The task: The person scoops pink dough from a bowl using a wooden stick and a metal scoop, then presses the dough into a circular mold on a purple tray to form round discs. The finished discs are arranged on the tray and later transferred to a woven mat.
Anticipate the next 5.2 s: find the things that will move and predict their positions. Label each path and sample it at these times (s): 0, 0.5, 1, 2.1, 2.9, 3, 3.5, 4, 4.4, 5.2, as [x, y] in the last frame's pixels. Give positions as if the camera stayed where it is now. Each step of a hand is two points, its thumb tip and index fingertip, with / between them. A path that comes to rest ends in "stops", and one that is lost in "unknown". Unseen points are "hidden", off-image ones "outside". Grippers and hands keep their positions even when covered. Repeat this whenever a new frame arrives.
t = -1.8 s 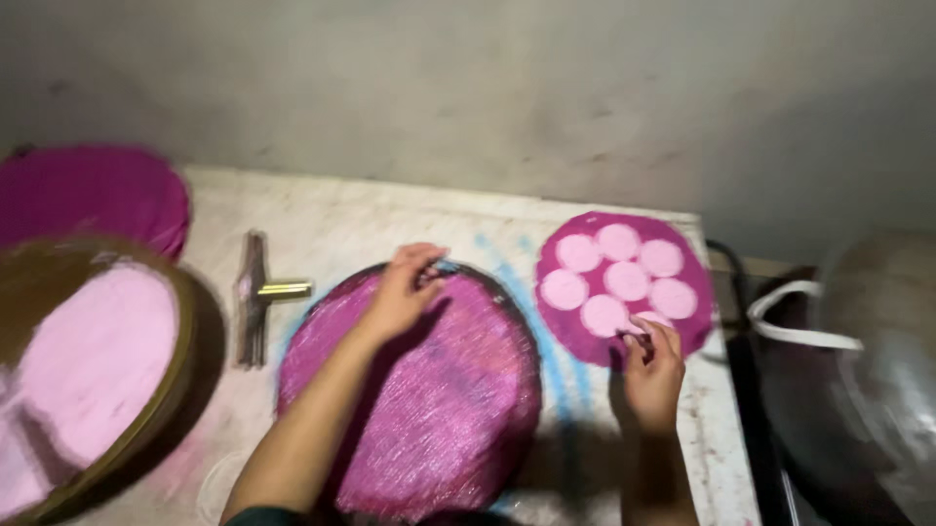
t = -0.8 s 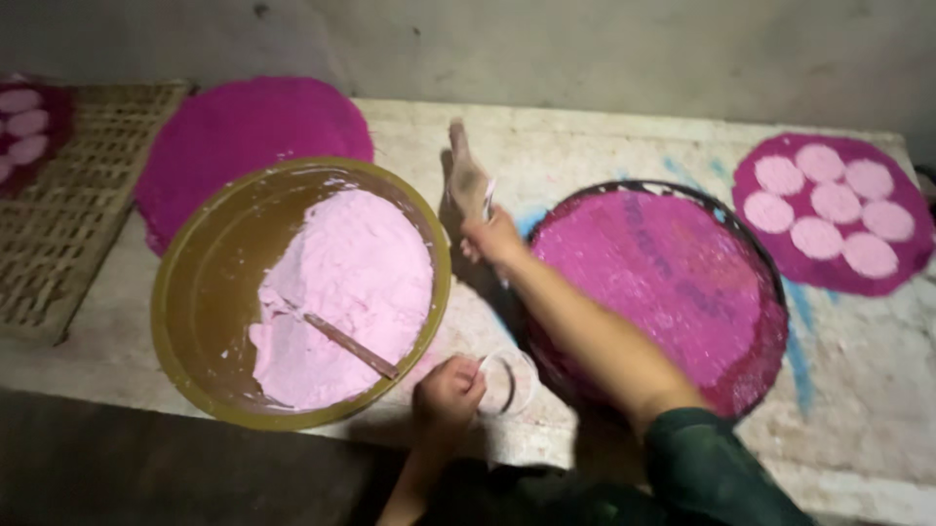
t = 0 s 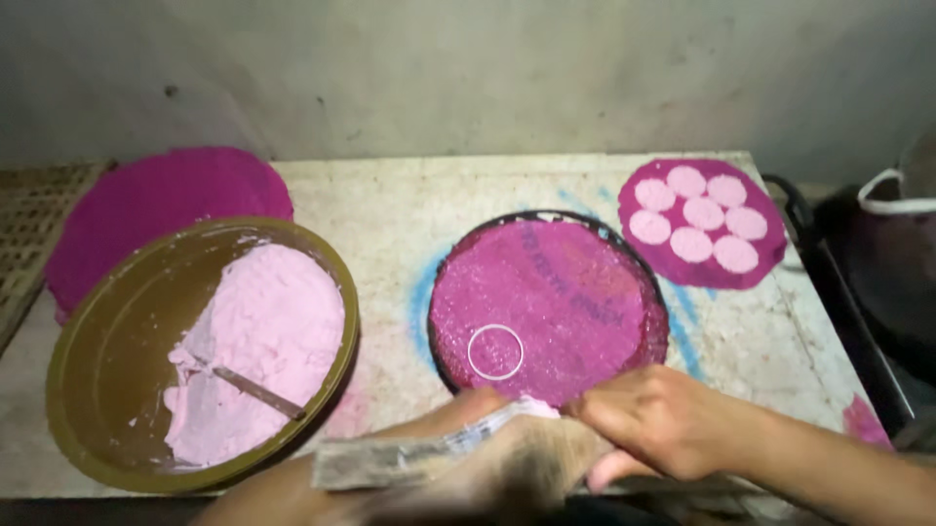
wooden dough press with brass barrel: [490, 460] [564, 492] [475, 415] [34, 431] [70, 423] [71, 422] outside outside outside [127, 367]
wooden-handled dough spatula: [252, 389] [252, 389] [252, 389] [203, 362] [185, 343] [186, 361] [206, 319] [177, 366] [210, 343] [245, 318]
left hand: [535, 437]/[563, 414] [521, 500]/[543, 481] [449, 470]/[474, 456] [96, 428]/[81, 425] [132, 420]/[110, 416] [137, 420]/[116, 414] [48, 413]/[35, 411] [54, 387]/[16, 388] [38, 386]/[6, 376] [168, 382]/[145, 352]
right hand: [574, 492]/[554, 410] [647, 509]/[666, 484] [558, 288]/[550, 285] [240, 367]/[243, 353] [200, 351]/[207, 346] [199, 371]/[207, 362] [202, 327]/[214, 324] [175, 388]/[202, 377] [229, 339]/[222, 342] [232, 344]/[195, 329]

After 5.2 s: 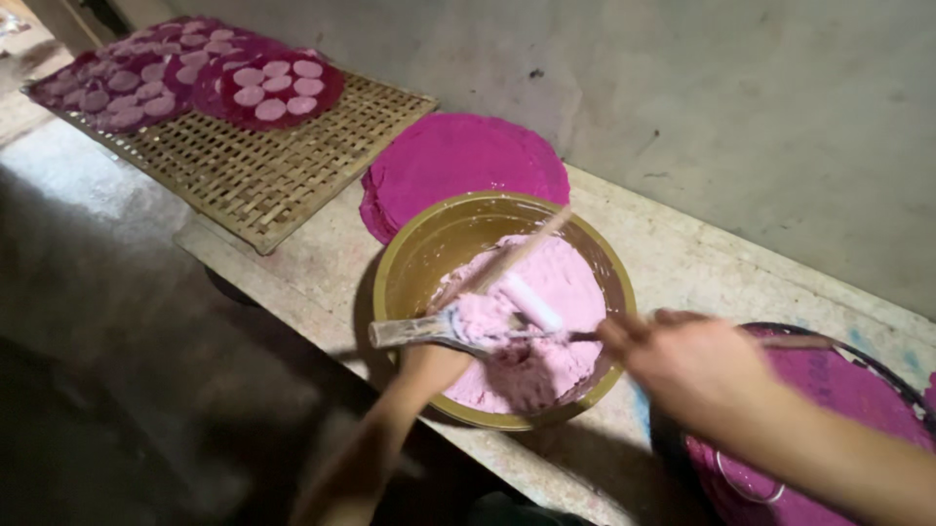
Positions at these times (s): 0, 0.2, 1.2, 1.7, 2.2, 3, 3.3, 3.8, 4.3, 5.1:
wooden dough press with brass barrel: [471, 304] [494, 308] [492, 311] [460, 292] [461, 272] [470, 293] [482, 318] [488, 324] [472, 301] [461, 271]
wooden-handled dough spatula: [643, 338] [627, 317] [646, 334] [549, 315] [542, 339] [577, 335] [575, 334] [625, 340] [537, 325] [541, 348]
left hand: [493, 334]/[483, 298] [498, 326]/[494, 288] [484, 335]/[478, 281] [474, 307]/[459, 285] [483, 306]/[416, 248] [478, 304]/[431, 243] [499, 338]/[484, 288] [504, 348]/[501, 298] [485, 323]/[459, 285] [485, 315]/[460, 275]
right hand: [637, 357]/[599, 323] [594, 344]/[573, 324] [615, 370]/[583, 332] [601, 352]/[567, 303] [560, 358]/[544, 317] [606, 342]/[580, 331] [552, 353]/[547, 334] [565, 358]/[558, 339] [568, 365]/[540, 311] [565, 390]/[550, 358]

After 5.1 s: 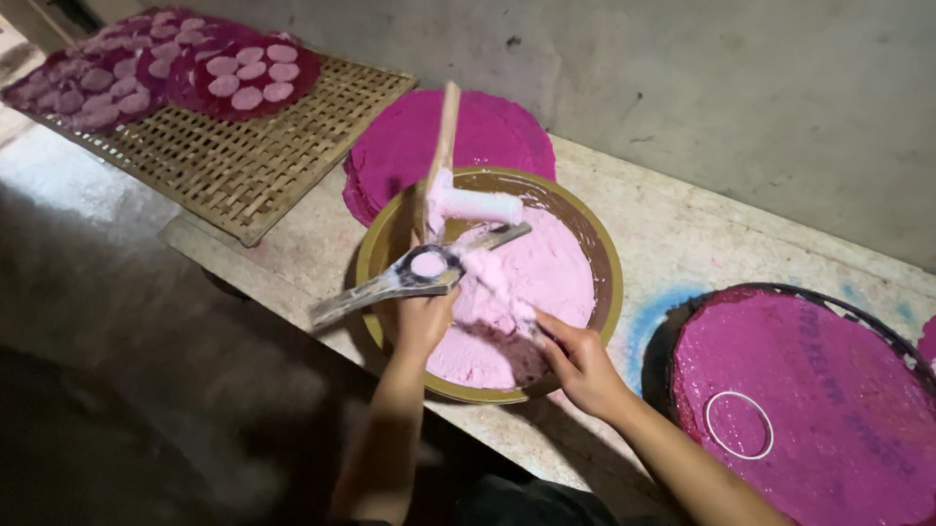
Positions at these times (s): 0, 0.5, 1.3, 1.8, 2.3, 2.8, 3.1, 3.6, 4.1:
wooden dough press with brass barrel: [431, 241] [428, 292] [436, 269] [573, 335] [758, 505] [887, 465] [908, 461] [838, 402] [778, 384]
wooden-handled dough spatula: [519, 314] [566, 233] [498, 286] [492, 299] [487, 311] stops
left hand: [458, 284]/[431, 246] [405, 346]/[422, 330] [465, 314]/[467, 304] [547, 413]/[567, 411] [742, 517]/[758, 489] outside/[902, 486] [831, 371]/[883, 321] [711, 322]/[722, 293] [652, 301]/[667, 297]
right hand: [538, 351]/[524, 321] [597, 262]/[574, 230] [513, 311]/[510, 290] [680, 294]/[597, 230] outside outside/[916, 496] outside/[898, 516] [929, 427]/[894, 466] [851, 400]/[839, 460]

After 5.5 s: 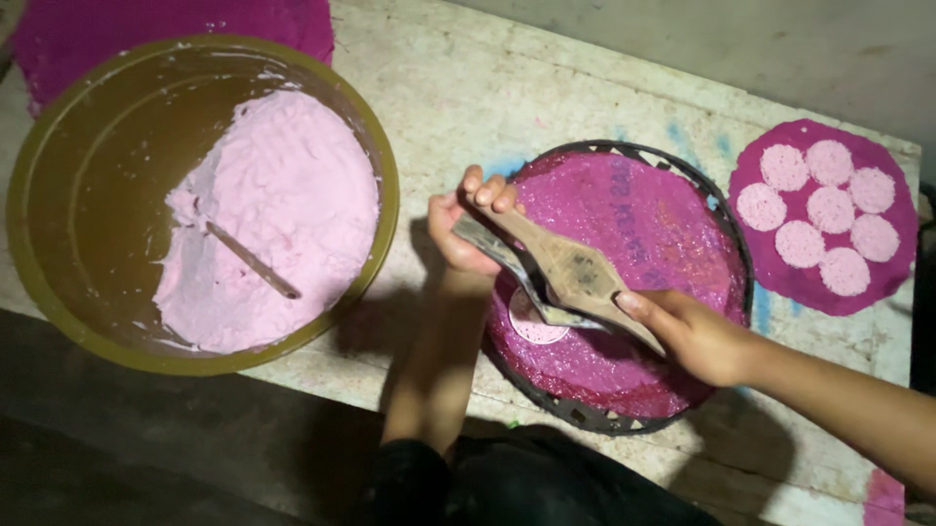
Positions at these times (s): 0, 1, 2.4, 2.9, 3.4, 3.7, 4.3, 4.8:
wooden dough press with brass barrel: [567, 281] [748, 308] [695, 299] [577, 278] [580, 277] [568, 263] [566, 257] [584, 259]
white ring mold: [540, 314] [545, 312] [554, 297] stops
left hand: [452, 191]/[468, 188] [552, 359]/[543, 267] [576, 314]/[551, 252] [449, 198]/[477, 215] [471, 209]/[486, 223] [455, 182]/[473, 203] [461, 181]/[481, 201] [486, 199]/[523, 184]
right hand: [627, 299]/[618, 317] [785, 412]/[723, 360] [757, 379]/[695, 340] [631, 290]/[637, 321] [627, 288]/[646, 314] [613, 281]/[625, 299] [620, 273]/[627, 293] [647, 296]/[623, 276]

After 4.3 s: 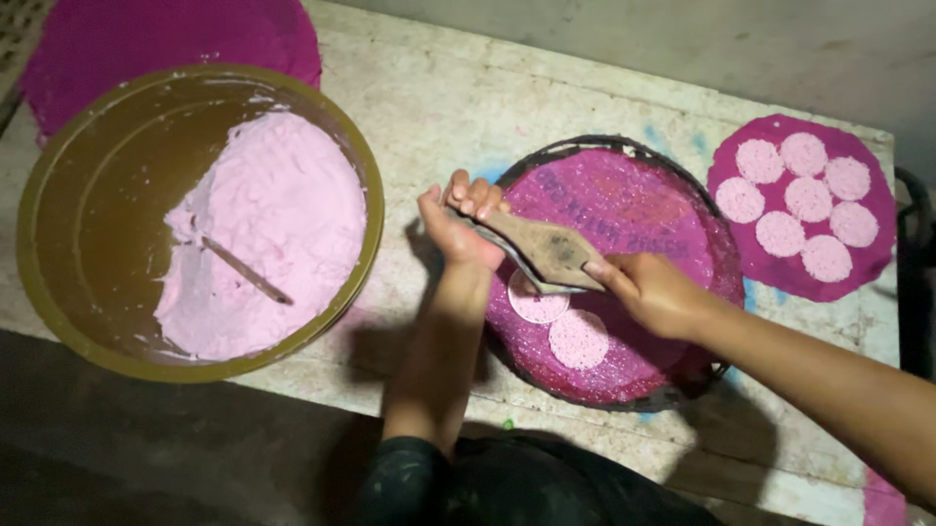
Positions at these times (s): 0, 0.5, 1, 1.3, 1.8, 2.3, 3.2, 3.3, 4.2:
wooden dough press with brass barrel: [544, 253] [559, 253] [772, 279] [804, 298] outside outside [7, 288] [17, 303] [4, 294]
white ring mold: [538, 295] [538, 295] [547, 294] [561, 236] [537, 232] stops
wooden-handled dough spatula: [244, 270] [244, 270] [244, 270] [244, 270] [244, 270] [244, 270] [250, 241] [250, 234] [315, 308]
left hand: [440, 186]/[460, 205] [460, 201]/[497, 185] [551, 329]/[547, 247] [578, 286]/[578, 190] [685, 521]/[668, 506] [517, 507]/[539, 481] [69, 304]/[56, 294] [69, 312]/[43, 302] [56, 302]/outside
right hand: [596, 264]/[607, 285] [620, 285]/[601, 269] [812, 370]/[725, 355] [826, 396]/[753, 376] outside outside [228, 273]/[229, 252] [228, 257]/[232, 241] [316, 347]/[246, 328]

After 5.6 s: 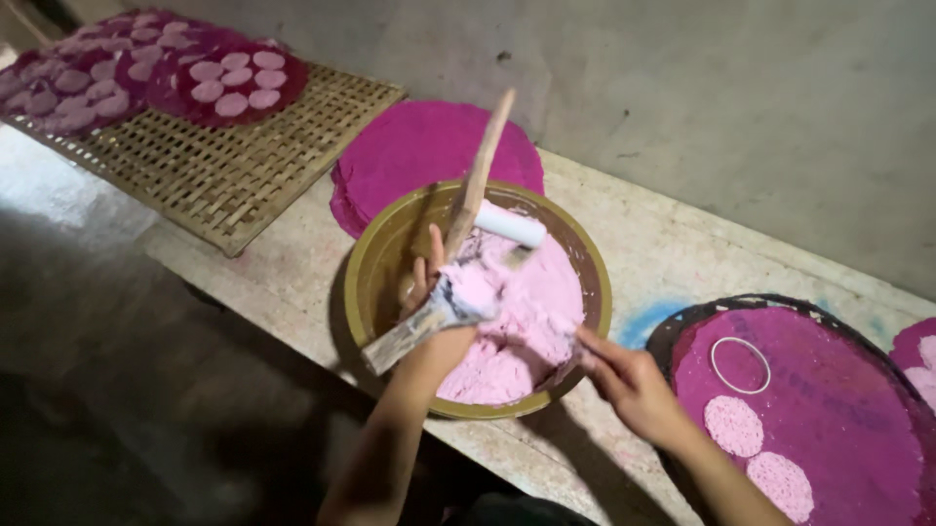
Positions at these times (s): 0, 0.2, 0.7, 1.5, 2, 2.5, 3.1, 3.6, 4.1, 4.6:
wooden dough press with brass barrel: [461, 270] [473, 269] [499, 306] [445, 290] [421, 261] [338, 236] [735, 473] outside outside outside
wooden-handled dough spatula: [567, 333] [539, 338] [607, 324] [645, 346] [523, 356] [492, 302] [472, 280] stops
left hand: [488, 294]/[433, 228] [500, 297]/[438, 226] [515, 325]/[501, 274] [470, 314]/[459, 288] [449, 297]/[418, 261] [388, 287]/[388, 266] [705, 492]/[723, 472] outside [720, 350]/[708, 330] [733, 436]/[704, 372]
right hand: [592, 372]/[581, 342] [562, 361]/[550, 325] [573, 342]/[559, 329] [617, 354]/[589, 323] [541, 357]/[530, 337] [541, 332]/[521, 285] outside/[912, 494] outside outside outside

